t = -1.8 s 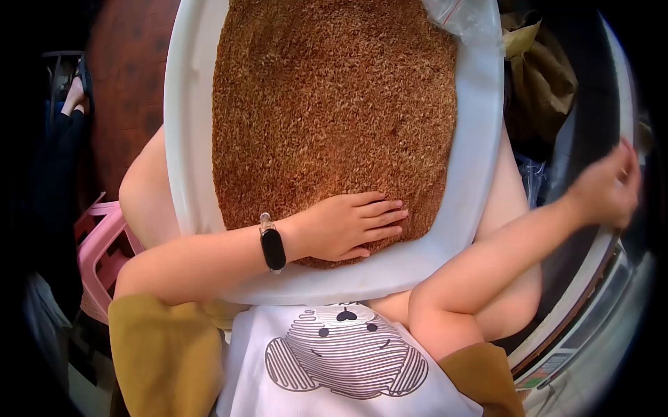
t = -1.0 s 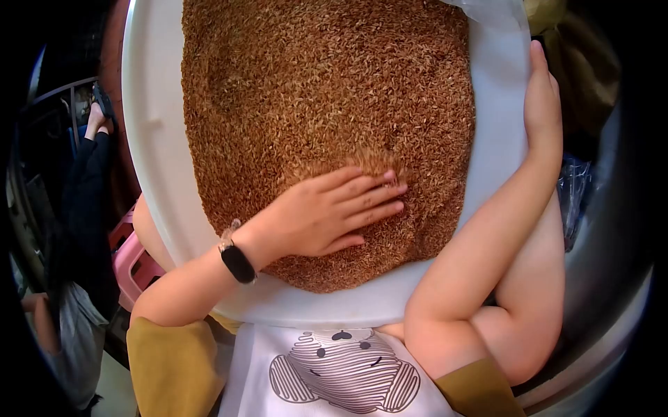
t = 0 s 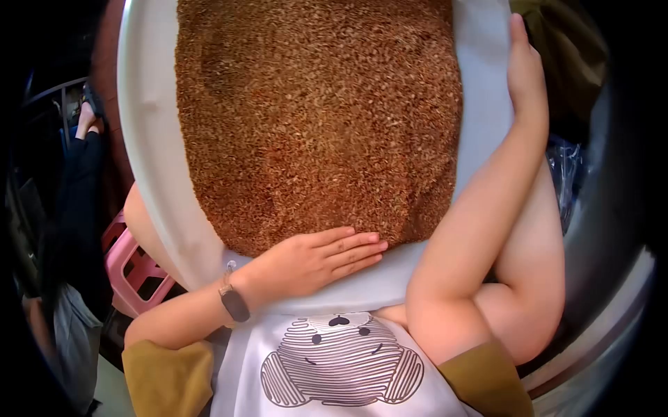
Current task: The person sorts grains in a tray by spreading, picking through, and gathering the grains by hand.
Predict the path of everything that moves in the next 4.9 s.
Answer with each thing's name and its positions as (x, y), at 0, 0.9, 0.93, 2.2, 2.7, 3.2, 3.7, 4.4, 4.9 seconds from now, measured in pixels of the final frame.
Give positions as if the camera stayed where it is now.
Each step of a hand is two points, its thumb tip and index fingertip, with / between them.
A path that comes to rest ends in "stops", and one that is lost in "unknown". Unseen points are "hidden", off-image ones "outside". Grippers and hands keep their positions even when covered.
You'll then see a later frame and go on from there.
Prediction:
reddish-brown rice grains: (318, 109) (330, 101) stops
left hand: (341, 271)/(378, 244) (377, 87)/(384, 72) (380, 88)/(387, 72) (381, 106)/(384, 98) (315, 123)/(322, 130) (415, 125)/(416, 144) (442, 97)/(439, 84) (443, 93)/(436, 91) (398, 110)/(399, 111)
right hand: (516, 22)/(506, 36) (521, 16)/(512, 22) (521, 16)/(512, 22) (517, 15)/(506, 24) (507, 14)/(509, 26) (508, 12)/(506, 30) stops

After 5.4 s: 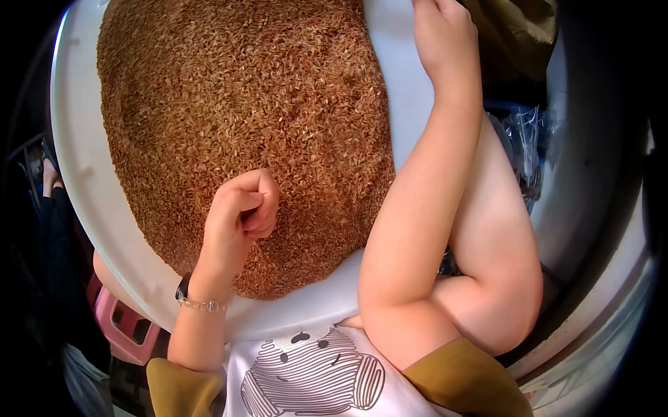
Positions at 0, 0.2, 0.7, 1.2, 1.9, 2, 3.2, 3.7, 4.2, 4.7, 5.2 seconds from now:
reddish-brown rice grains: (242, 120) (242, 120) (242, 120) (242, 120) (239, 123) (242, 120) (232, 140) (212, 188) stops
left hand: (255, 198)/(255, 214) (267, 197)/(269, 215) (173, 169)/(178, 193) (48, 196)/(58, 225) unknown
right hand: outside/(420, 3) outside/(420, 2) outside/(420, 7) outside/(421, 1) (162, 256)/(146, 246) (175, 274)/(156, 258) (266, 73)/(306, 33) outside outside outside unknown

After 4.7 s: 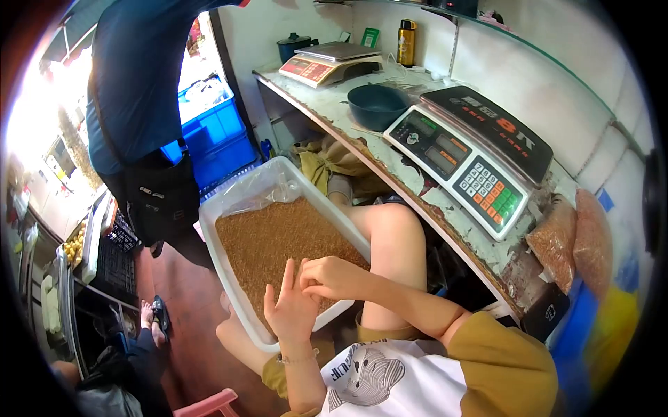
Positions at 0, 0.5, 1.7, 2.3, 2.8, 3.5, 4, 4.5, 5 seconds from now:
reddish-brown rice grains: (280, 252) (280, 252) (280, 252) (278, 262) (284, 266) (287, 269) (285, 268) (275, 255) (278, 257)
left hand: (265, 284)/(292, 260) (260, 282)/(272, 261) (293, 302)/(297, 305) (279, 292)/(278, 292) (283, 292)/(275, 296) (290, 292)/(295, 285) (288, 289)/(294, 281) (247, 271)/(258, 256) (282, 301)/(267, 292)
right hand: (309, 294)/(308, 287) (358, 105)/(362, 107) (297, 299)/(303, 305) (296, 260)/(294, 265) (320, 266)/(318, 263) (309, 279)/(300, 281) (314, 269)/(306, 271) (297, 237)/(292, 238) (298, 272)/(293, 266)

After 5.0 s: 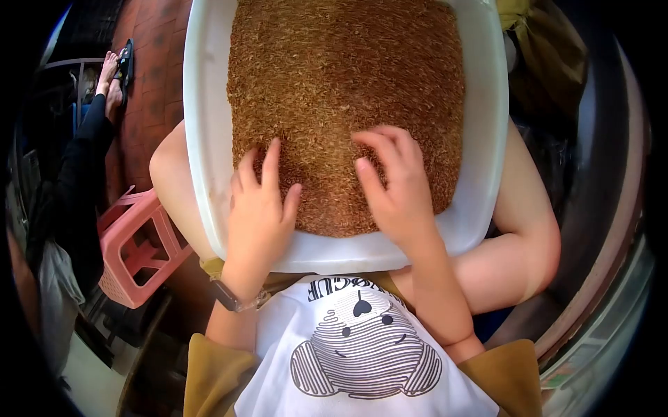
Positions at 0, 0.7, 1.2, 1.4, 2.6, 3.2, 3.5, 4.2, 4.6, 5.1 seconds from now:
reddish-brown rice grains: (344, 99) (345, 105) (357, 87) (368, 85) (343, 101) (344, 100) (342, 104) (339, 111) (338, 104) (344, 83)
left hand: (292, 184)/(271, 146) (321, 220)/(315, 207) (329, 157)/(314, 158) (333, 90)/(318, 37) (405, 228)/(412, 215) (301, 107)/(274, 62) (269, 176)/(257, 183) (313, 190)/(322, 182) (302, 155)/(325, 146) (287, 53)/(316, 36)
right hand: (365, 163)/(362, 139) (337, 219)/(343, 209) (341, 158)/(358, 162) (369, 81)/(394, 53) (425, 60)/(427, 52) (420, 101)/(422, 107) (430, 178)/(436, 197) (348, 182)/(342, 191) (373, 149)/(358, 143) (396, 57)/(378, 43)

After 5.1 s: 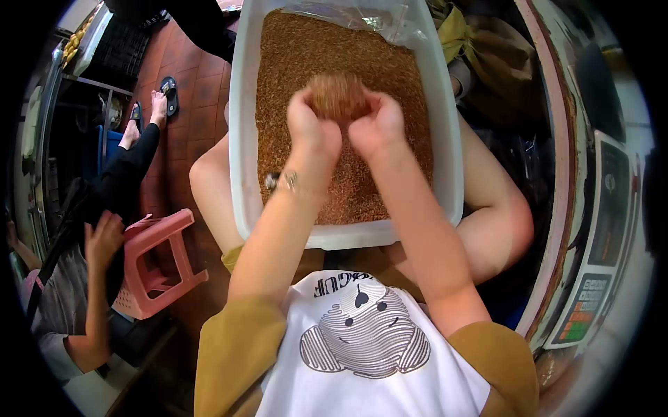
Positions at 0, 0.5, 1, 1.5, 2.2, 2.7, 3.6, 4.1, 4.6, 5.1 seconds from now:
reddish-brown rice grains: (340, 109) (341, 114) (340, 114) (341, 112) (345, 114) (345, 121) (351, 117) (343, 115) (343, 122) (345, 123)
left hand: (307, 88)/(323, 79) (295, 98)/(271, 84) (321, 81)/(313, 72) (251, 72)/(260, 59) (276, 69)/(267, 62) (312, 83)/(290, 68) (295, 40)/(283, 30) (403, 80)/(392, 61) (430, 176)/(432, 146) (421, 213)/(435, 198)
right hand: (370, 89)/(359, 82) (406, 96)/(413, 88) (347, 78)/(348, 71) (417, 61)/(406, 50) (424, 61)/(416, 53) (436, 64)/(419, 55) (449, 76)/(441, 60) (443, 75)/(435, 59) (449, 65)/(436, 52) (455, 72)/(440, 60)

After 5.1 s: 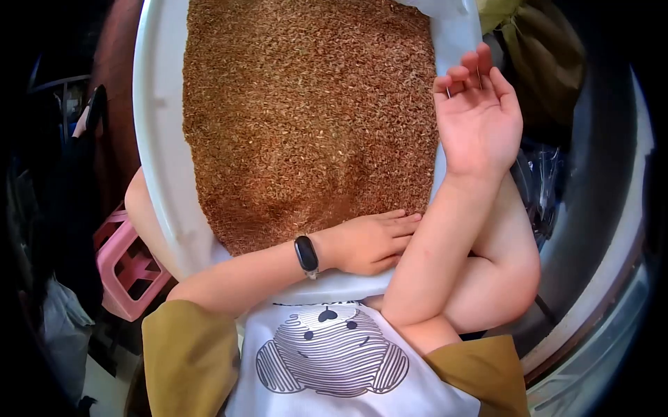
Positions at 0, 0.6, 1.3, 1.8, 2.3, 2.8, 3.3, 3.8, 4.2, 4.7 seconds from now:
reddish-brown rice grains: (311, 115) (325, 121) (292, 126) (276, 120) (283, 119) (275, 115) (281, 120) (281, 120) (288, 117) (264, 138)
left hand: (402, 263)/(425, 239) (240, 97)/(254, 70) (108, 89)/(129, 65) (98, 117)/(110, 85) (99, 123)/(105, 97) (102, 119)/(110, 91) (103, 114)/(111, 88) (102, 111)/(111, 85) (108, 97)/(120, 73) (105, 99)/(118, 73)
right hand: (500, 75)/(479, 47) (501, 74)/(483, 47) (394, 51)/(409, 28) (315, 3)/outside (238, 8)/outside (176, 39)/(206, 4) (164, 138)/(168, 92) (221, 255)/(195, 213) (251, 259)/(224, 237) (230, 324)/(234, 310)

